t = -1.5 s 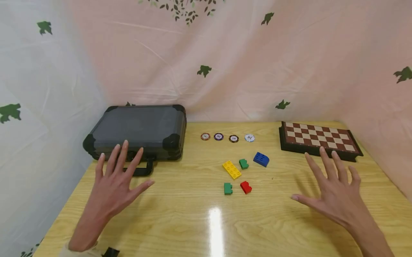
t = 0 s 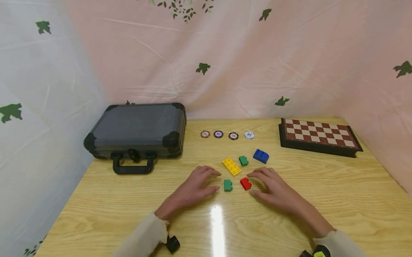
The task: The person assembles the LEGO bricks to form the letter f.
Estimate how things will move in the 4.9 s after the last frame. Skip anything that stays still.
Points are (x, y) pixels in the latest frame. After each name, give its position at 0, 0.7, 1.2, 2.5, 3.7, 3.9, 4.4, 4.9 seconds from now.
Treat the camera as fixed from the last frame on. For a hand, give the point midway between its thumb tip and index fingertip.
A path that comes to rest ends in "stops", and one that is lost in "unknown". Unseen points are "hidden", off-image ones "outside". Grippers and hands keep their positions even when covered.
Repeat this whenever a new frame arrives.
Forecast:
small red LEGO brick: (246, 183) (246, 183) (245, 183) (246, 182) (243, 182) (242, 182) (238, 183) (235, 182)
left hand: (220, 182) (229, 184) stops
right hand: (248, 183) (247, 184) (246, 184) (245, 183) (242, 182) (241, 183) (238, 183) (235, 183)

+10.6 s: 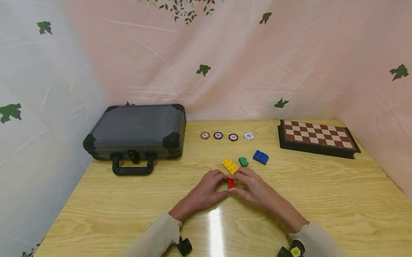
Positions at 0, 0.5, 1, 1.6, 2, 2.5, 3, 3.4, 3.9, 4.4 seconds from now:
right hand: (228, 184) (228, 184) (233, 177) (238, 173) (237, 174) (237, 174) (236, 173) (237, 172) (238, 171) (242, 171)

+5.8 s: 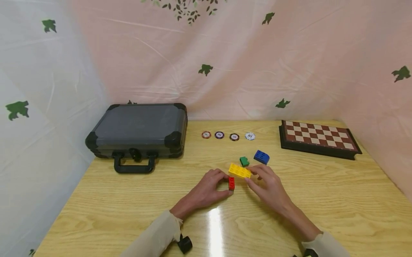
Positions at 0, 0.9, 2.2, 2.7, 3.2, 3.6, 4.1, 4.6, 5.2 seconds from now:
long yellow LEGO brick: (239, 171) (235, 179) stops
right hand: (247, 175) (243, 180) (241, 182) stops

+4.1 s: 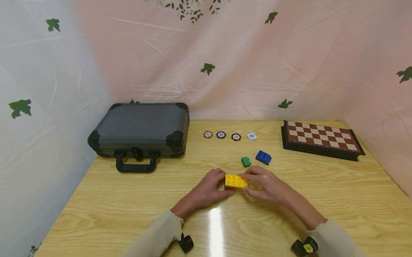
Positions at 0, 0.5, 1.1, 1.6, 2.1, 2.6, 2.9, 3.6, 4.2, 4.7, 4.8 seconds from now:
right hand: (242, 183) (242, 183) (242, 183) (241, 182) (246, 177) (251, 168) (250, 165) (247, 161) (246, 163) stops

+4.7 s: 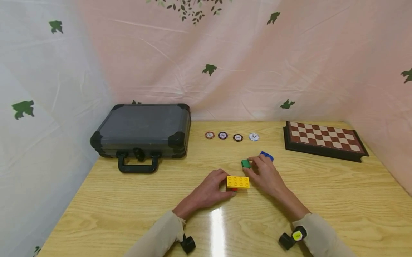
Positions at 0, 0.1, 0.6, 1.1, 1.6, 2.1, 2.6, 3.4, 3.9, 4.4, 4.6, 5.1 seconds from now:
small green LEGO brick: (245, 164) (246, 164) (246, 163) (247, 164) (248, 164) (244, 168) (240, 175) (237, 179) stops
right hand: (246, 165) (247, 165) (247, 165) (248, 165) (248, 165) (245, 169) (240, 176) (236, 180) stops

